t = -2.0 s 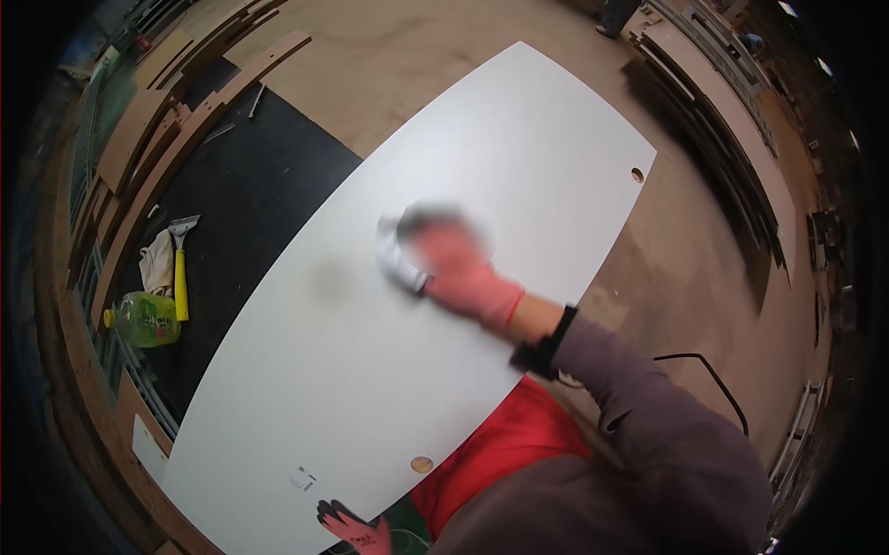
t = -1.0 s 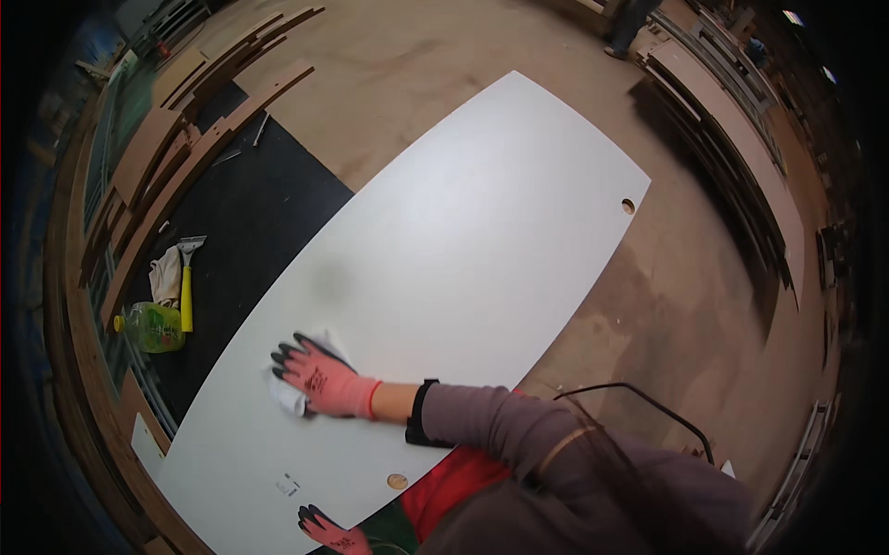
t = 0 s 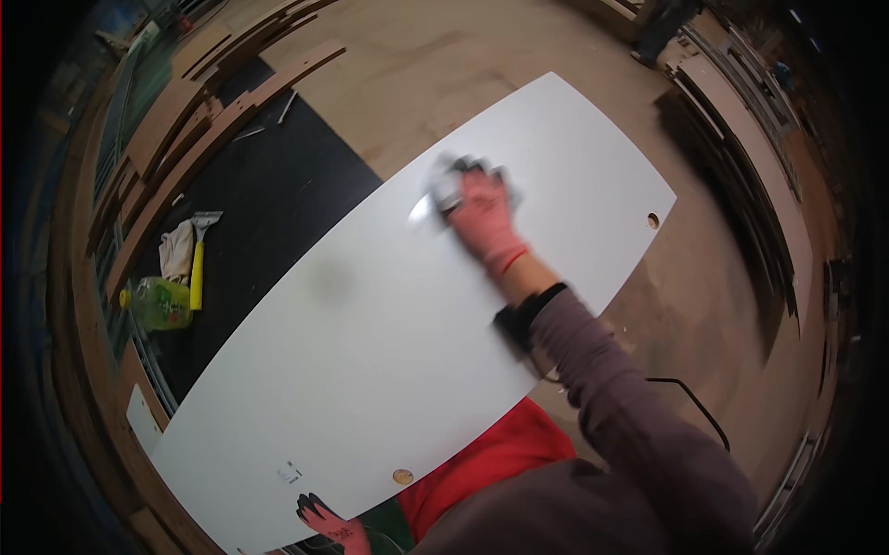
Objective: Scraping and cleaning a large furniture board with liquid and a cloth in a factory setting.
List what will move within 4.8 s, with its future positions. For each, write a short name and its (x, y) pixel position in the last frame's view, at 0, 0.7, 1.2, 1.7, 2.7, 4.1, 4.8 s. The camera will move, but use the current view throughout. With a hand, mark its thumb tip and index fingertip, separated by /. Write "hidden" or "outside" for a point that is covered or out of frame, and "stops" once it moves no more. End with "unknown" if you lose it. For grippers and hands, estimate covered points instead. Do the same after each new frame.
large white furniture board: (420, 308) (409, 320) (375, 357) (368, 359) (429, 333) (420, 329) (407, 322)
white wiping cloth: (454, 186) (246, 393) (560, 196) (421, 330) (379, 223) (349, 220) (597, 386)
left hand: (340, 497)/(313, 495) (345, 498)/(317, 493) (323, 505)/(292, 497) (320, 500)/(292, 492) (312, 521)/(287, 504) (307, 525)/(285, 510) (309, 503)/(289, 493)
right hand: (456, 194)/(471, 164) (252, 409)/(231, 372) (546, 200)/(564, 185) (414, 344)/(427, 312) (379, 258)/(379, 221) (358, 233)/(361, 224) (604, 370)/(584, 363)

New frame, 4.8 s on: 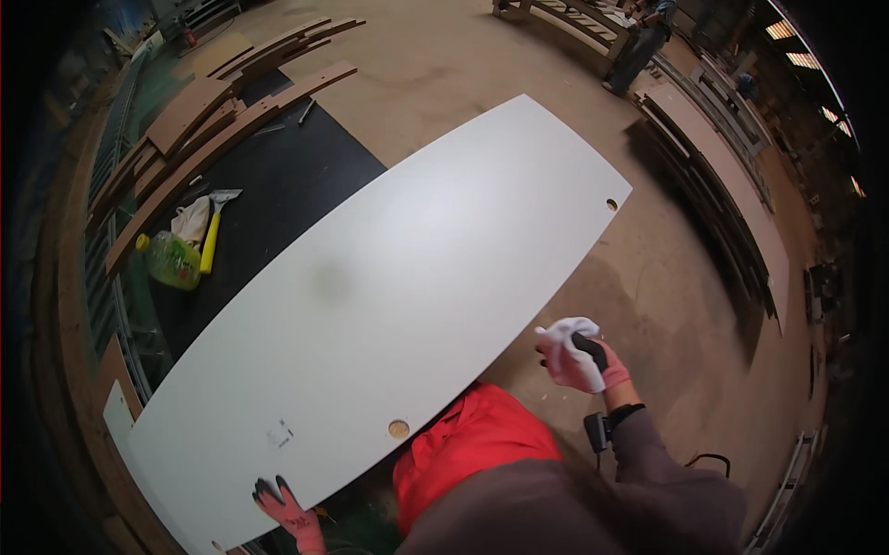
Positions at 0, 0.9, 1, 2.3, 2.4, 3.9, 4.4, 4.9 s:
large white furniture board: (389, 305) (351, 365) (335, 306) (325, 311) (329, 323) (404, 312) (413, 309) (399, 337)
white wiping cloth: (571, 348) (606, 225) (584, 189) (576, 257) (578, 268) (572, 229) (487, 151) (358, 208)
left hand: (292, 494)/(271, 481) outside/(210, 544) outside/(179, 534) (134, 347)/(140, 370) (139, 350)/(144, 371) (259, 295)/(246, 286) (243, 314)/(233, 305) (229, 325)/(221, 319)
right hand: (574, 330)/(555, 330) (643, 202)/(612, 177) (631, 164)/(587, 135) (582, 247)/(566, 235) (584, 251)/(569, 239) (561, 235)/(573, 216) (469, 161)/(480, 142) (370, 226)/(373, 216)

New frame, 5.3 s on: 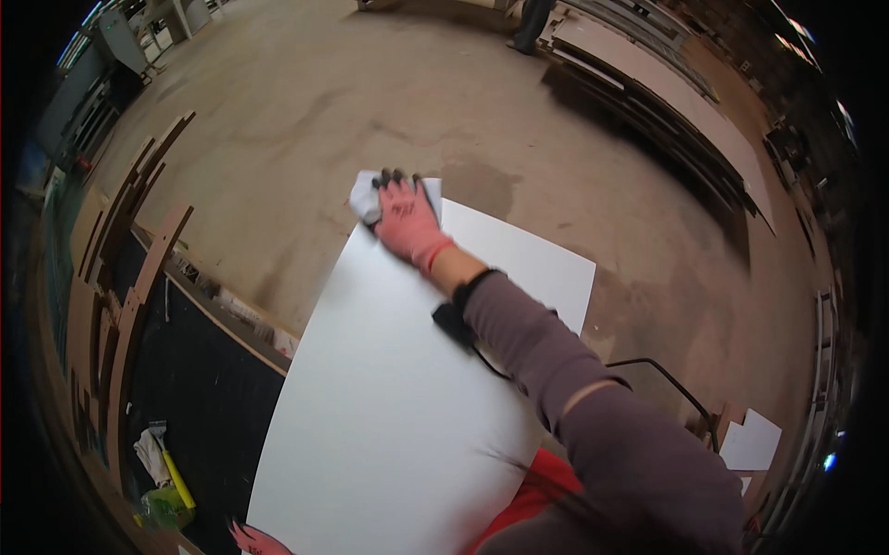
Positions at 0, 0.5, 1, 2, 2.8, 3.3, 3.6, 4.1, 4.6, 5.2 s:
large white furniture board: (389, 458) (371, 455) (368, 455) (368, 459) (412, 420) (370, 500) (341, 539) (378, 479) (370, 512) outside
white wiping cloth: (375, 198) (442, 214) (636, 305) (521, 382) (308, 540) (396, 215) (257, 493) outside (283, 422) outside
left hand: (240, 523)/(235, 517) (227, 496)/(217, 489) (236, 523)/(226, 518) (218, 453)/(208, 445) outside/(242, 554) outside outside outside outside outside
right hand: (370, 218)/(381, 188) (443, 233)/(448, 210) (654, 299)/(635, 292) (533, 404)/(540, 363) outside/(289, 549) (398, 232)/(404, 205) (270, 501)/(251, 479) outside (295, 443)/(290, 416) outside

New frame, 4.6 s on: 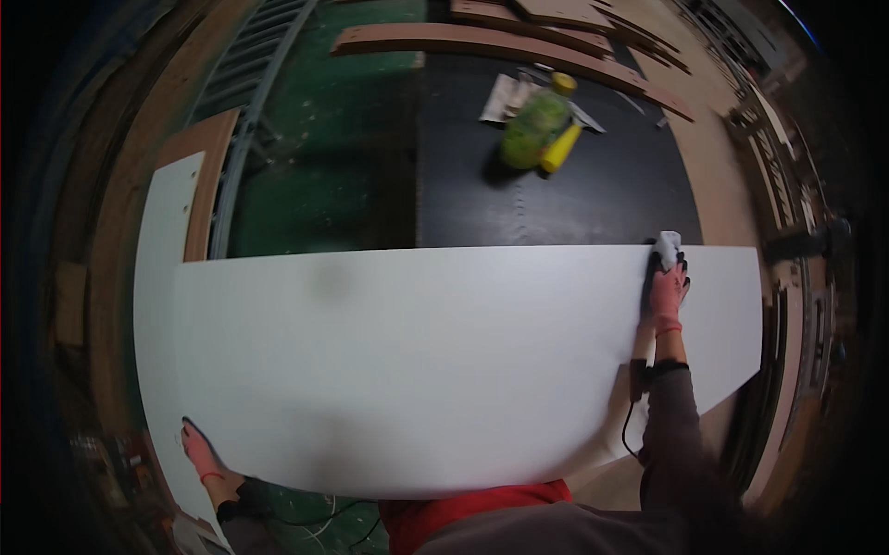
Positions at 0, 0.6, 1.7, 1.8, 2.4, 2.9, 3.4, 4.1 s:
large white furniture board: (486, 361) (460, 345) (372, 358) (356, 362) (356, 360) (334, 362) (355, 364) (377, 367)
white wiping cloth: (668, 254) (189, 268) (191, 335) (197, 399) (186, 293) (193, 329) (185, 278) (201, 427)
left hand: (180, 422)/(185, 425) (251, 462)/(232, 459) (216, 439)/(230, 420) (209, 438)/(225, 419) (210, 438)/(227, 421) (206, 436)/(221, 421) (212, 438)/(229, 423) (229, 421)/(247, 407)
right hand: (651, 268)/(666, 256) (196, 299)/(196, 266) (200, 361)/(189, 328) (211, 413)/(194, 385) (196, 328)/(187, 296) (204, 342)/(189, 307) (198, 309)/(188, 276) (201, 448)/(192, 427)

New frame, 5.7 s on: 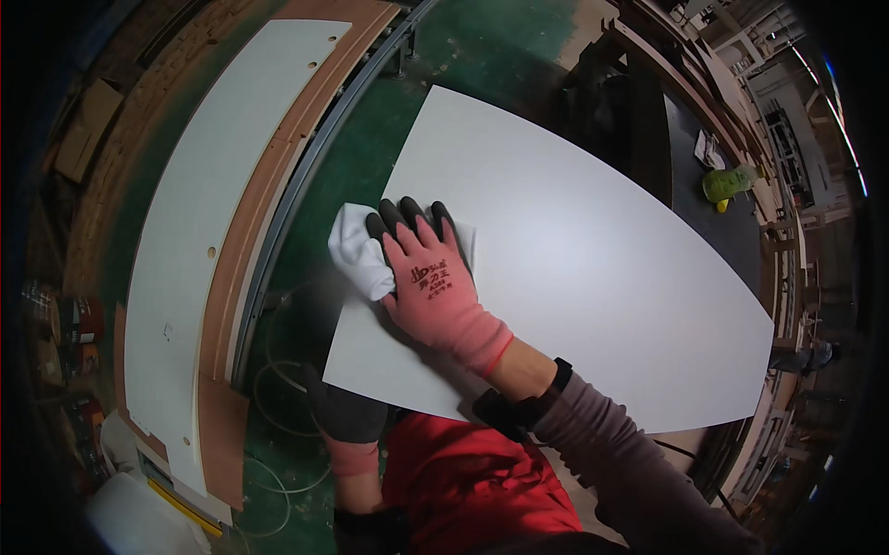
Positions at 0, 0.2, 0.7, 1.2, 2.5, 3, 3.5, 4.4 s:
large white furniture board: (611, 298) (606, 289) (606, 280) (609, 294) (616, 299) (628, 293) (627, 289) (619, 286)
white wiping cloth: (369, 250) (359, 315) (344, 312) (309, 388) (651, 388) (560, 419) (640, 411) (654, 404)
left hand: (329, 371)/(344, 335) (300, 370)/(329, 332) (371, 374)/(359, 349) (369, 384)/(351, 359) (284, 331)/(274, 301) (292, 326)/(278, 291) (278, 319)/(267, 284) (301, 333)/(256, 276)
right hand: (378, 309)/(374, 244) (377, 336)/(366, 268) (374, 333)/(356, 288) (343, 361)/(312, 340) (641, 391)/(664, 376) (567, 422)/(578, 406) (637, 414)/(653, 401) (643, 423)/(658, 414)

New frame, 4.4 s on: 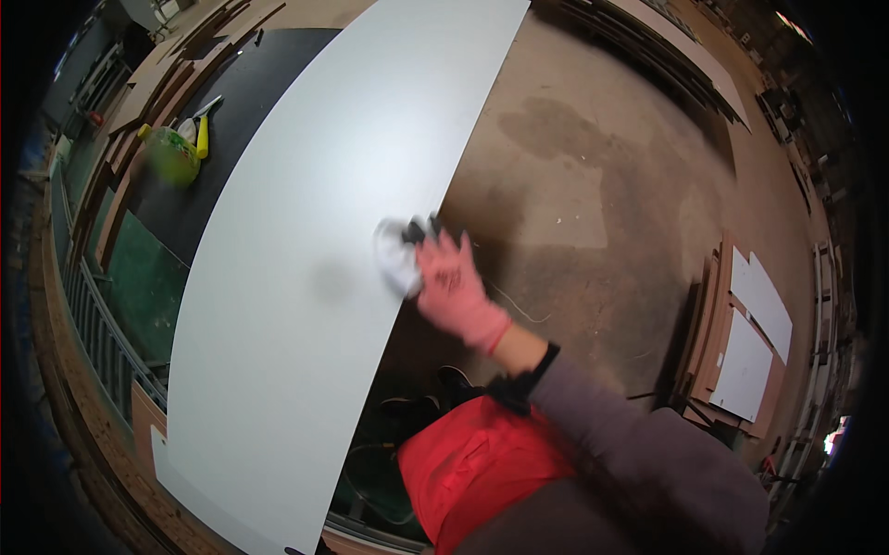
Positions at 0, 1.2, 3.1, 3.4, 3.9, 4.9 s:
large white furniture board: (326, 222) (343, 242) (275, 317) (254, 327) (236, 351) (259, 364)
white wiping cloth: (401, 257) (466, 103) (253, 513) (206, 469) (209, 475) (240, 493)
left hand: (313, 533)/(283, 544) (292, 503)/(271, 503) (293, 527)/(293, 520) (286, 521)/(280, 516) (296, 529)/(287, 523) (307, 535)/(315, 530)
right hand: (424, 276)/(426, 240) (436, 112)/(455, 95) (270, 512)/(243, 506) (229, 480)/(202, 466) (220, 473)/(197, 464) (247, 493)/(233, 488)

